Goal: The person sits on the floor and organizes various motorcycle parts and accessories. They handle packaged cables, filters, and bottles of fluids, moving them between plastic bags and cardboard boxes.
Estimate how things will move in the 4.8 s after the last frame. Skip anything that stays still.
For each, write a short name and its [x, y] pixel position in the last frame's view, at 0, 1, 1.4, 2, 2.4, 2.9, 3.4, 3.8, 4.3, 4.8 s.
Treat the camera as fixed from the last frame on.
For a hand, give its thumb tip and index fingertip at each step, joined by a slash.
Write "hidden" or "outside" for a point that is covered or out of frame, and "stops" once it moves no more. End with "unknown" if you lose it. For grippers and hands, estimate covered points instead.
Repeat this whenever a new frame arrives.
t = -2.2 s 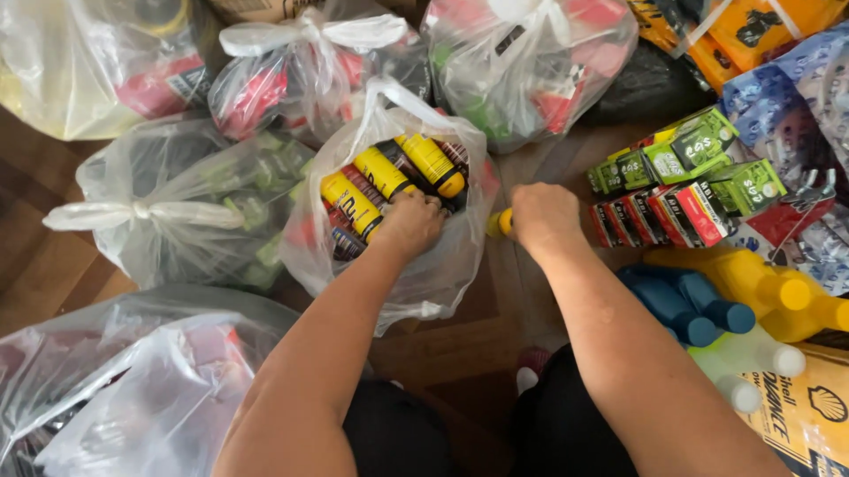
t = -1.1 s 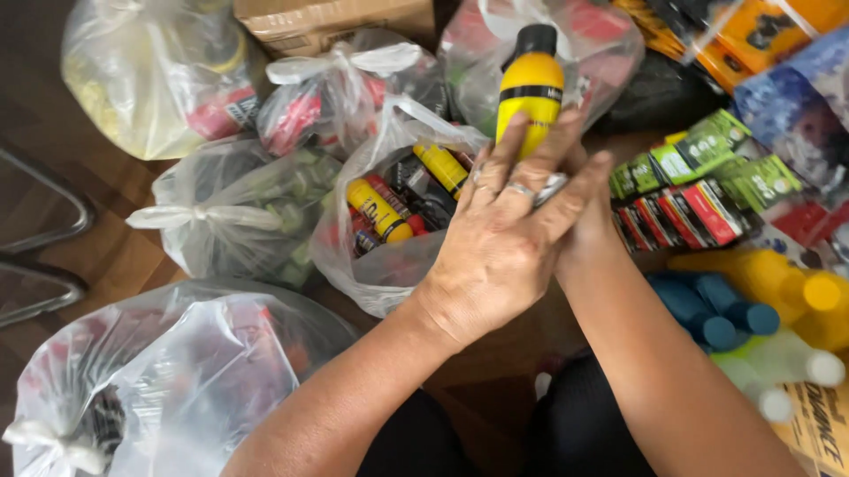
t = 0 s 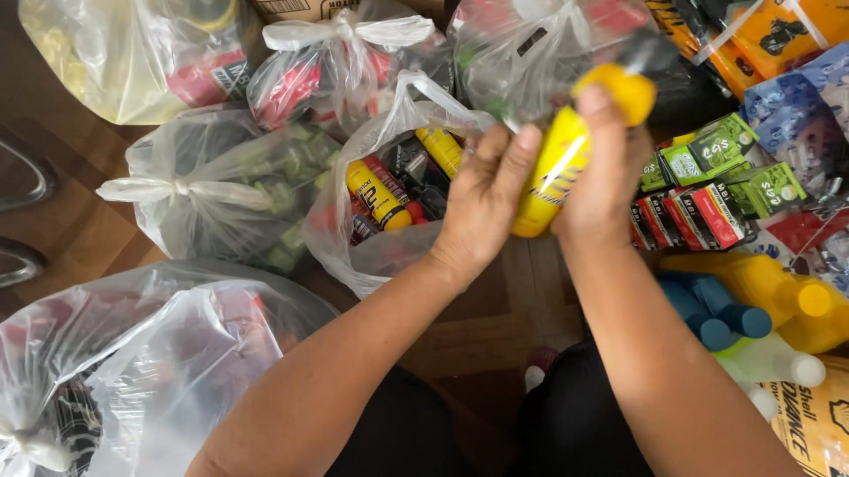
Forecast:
yellow bottle with black cap: [573, 148] [560, 208] [547, 209] [518, 210] stops
yellow bottle with black cap: [378, 195] [378, 195] [378, 195] [361, 186] [345, 205] [382, 266] [363, 276] [333, 315] [467, 271] [471, 291]
white wiping rag: hidden [459, 251] [386, 268] [281, 315] [277, 270] [326, 220] [376, 262] [433, 283] [392, 222] hidden
left hand: [530, 139]/[524, 150] [452, 211]/[451, 224] [363, 236]/[366, 242] [289, 317]/[279, 302] [296, 262]/[283, 240] [362, 231]/[350, 214] [418, 297]/[386, 231] [416, 306]/[426, 236] [411, 241]/[393, 213] [415, 248]/[408, 228]
right hand: [601, 97]/[581, 87] [562, 224]/[584, 188] [466, 153]/[480, 136] [383, 229]/[382, 173] [360, 221]/[373, 205] [440, 233]/[440, 219] [447, 222]/[449, 198] [437, 218]/[434, 198] [512, 264]/[509, 243] [490, 264]/[499, 243]

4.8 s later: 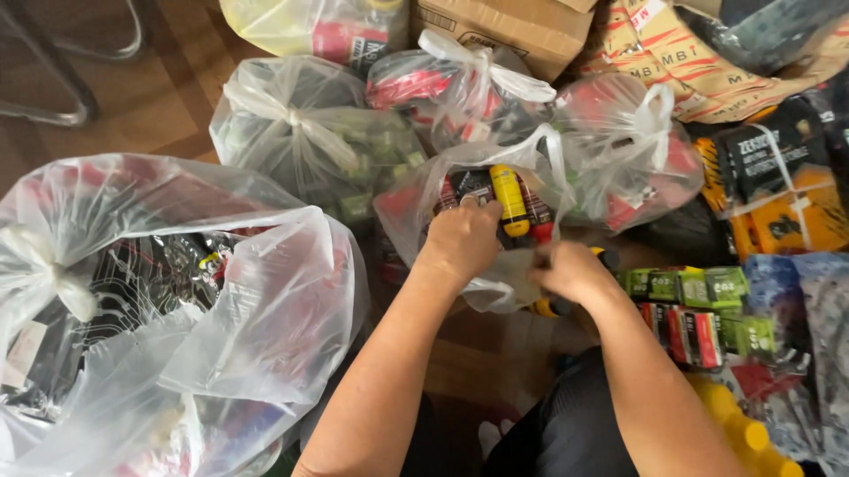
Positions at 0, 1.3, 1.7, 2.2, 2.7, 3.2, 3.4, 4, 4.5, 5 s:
red bottle with red cap: hidden [488, 243] [478, 204] [522, 203] [494, 276] [693, 209] [741, 259] [602, 299] [623, 295] [623, 295]
white wiping rag: hidden hidden hidden hidden [554, 264] [486, 256] [456, 227] [413, 234] hidden hidden
open clear plastic bag of bottles: [478, 219] [478, 219] [478, 219] [478, 219] [478, 219] [478, 219] [478, 219] [462, 208] [467, 213] [460, 205]
left hand: [492, 234]/[491, 215] [465, 218]/[459, 203] [540, 194]/[532, 171] [507, 195]/[492, 174] [519, 250]/[527, 226] [494, 280]/[501, 254] [459, 236]/[457, 222] [431, 235]/[424, 223] [401, 235]/[379, 189] [408, 254]/[407, 237]
right hand: [533, 279]/[544, 265] [501, 235]/[519, 226] [542, 197]/[543, 193] [540, 188]/[545, 189] [530, 199]/[524, 196] [800, 209]/[799, 201] [805, 261]/[814, 260] [603, 295]/[621, 287] [548, 253]/[556, 243] [415, 240]/[439, 228]

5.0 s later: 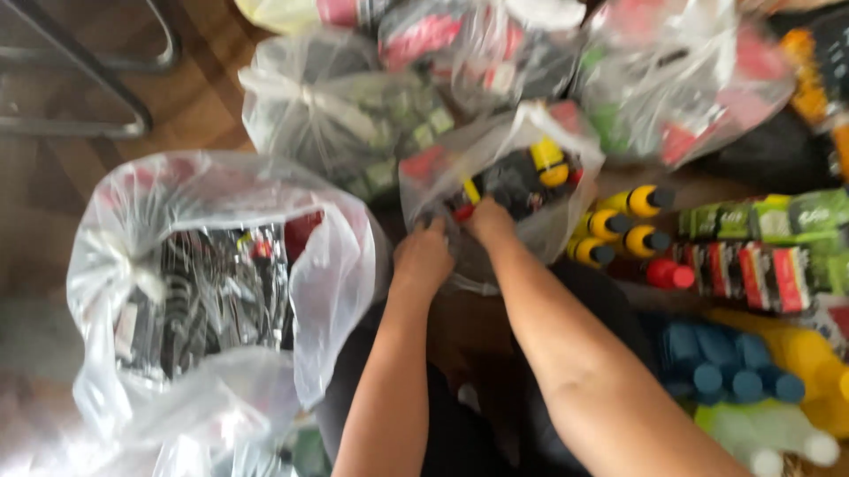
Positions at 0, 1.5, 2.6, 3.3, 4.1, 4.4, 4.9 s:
yellow bottle with black cap: [548, 160] [548, 160] [548, 160] [548, 160] [546, 169] [537, 201] [470, 274]
red bottle with red cap: [466, 211] [500, 216] [650, 217] [688, 240] [690, 249] stops
white wiping rag: hidden [440, 184] [474, 209] [486, 220] [475, 243] [453, 232] hidden
left hand: [447, 246]/[445, 228] [476, 197]/[473, 177] [480, 236]/[477, 209] [488, 242]/[483, 223] [474, 235]/[475, 218] [445, 205]/[453, 200] [458, 214]/[452, 200]
right hand: [458, 227]/[482, 212] [541, 210]/[529, 220] [690, 222]/[715, 197] [691, 248]/[722, 233] [540, 195]/[545, 189] [560, 220]/[550, 227] [520, 273]/[508, 287]

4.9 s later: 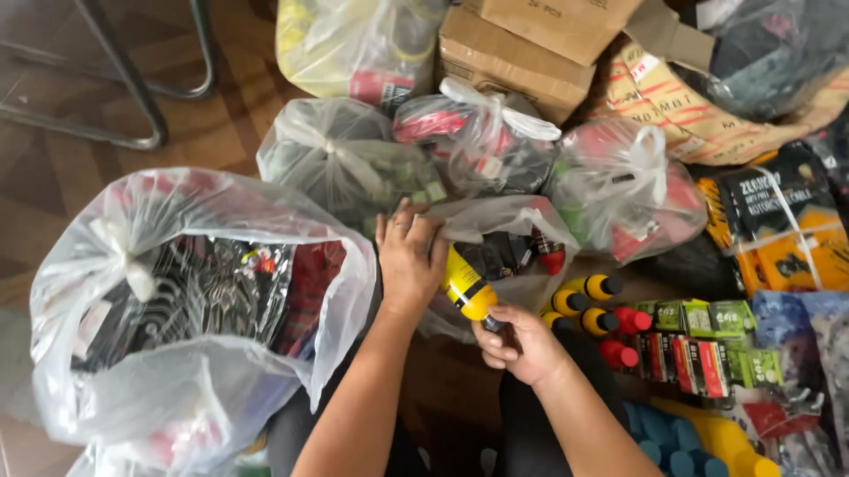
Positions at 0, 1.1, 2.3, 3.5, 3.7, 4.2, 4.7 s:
yellow bottle with black cap: [464, 284] [478, 301] [653, 250] [706, 229] stops
red bottle with red cap: hidden hidden hidden [428, 254] [418, 255] [458, 236] [478, 263]
white wiping rag: hidden hidden [470, 233] [540, 236] [531, 232] [502, 226] [461, 243]
left hand: [450, 238]/[447, 226] [494, 321]/[492, 276] [467, 251]/[464, 232] [451, 264]/[422, 260] [446, 263]/[404, 254] [445, 246]/[433, 228] [463, 279]/[445, 274]
right hand: [496, 298]/[484, 310] [494, 274]/[495, 265] [632, 256]/[656, 251] [584, 214]/[555, 199] [572, 209]/[540, 200] [487, 250]/[487, 236] [474, 263]/[474, 241]

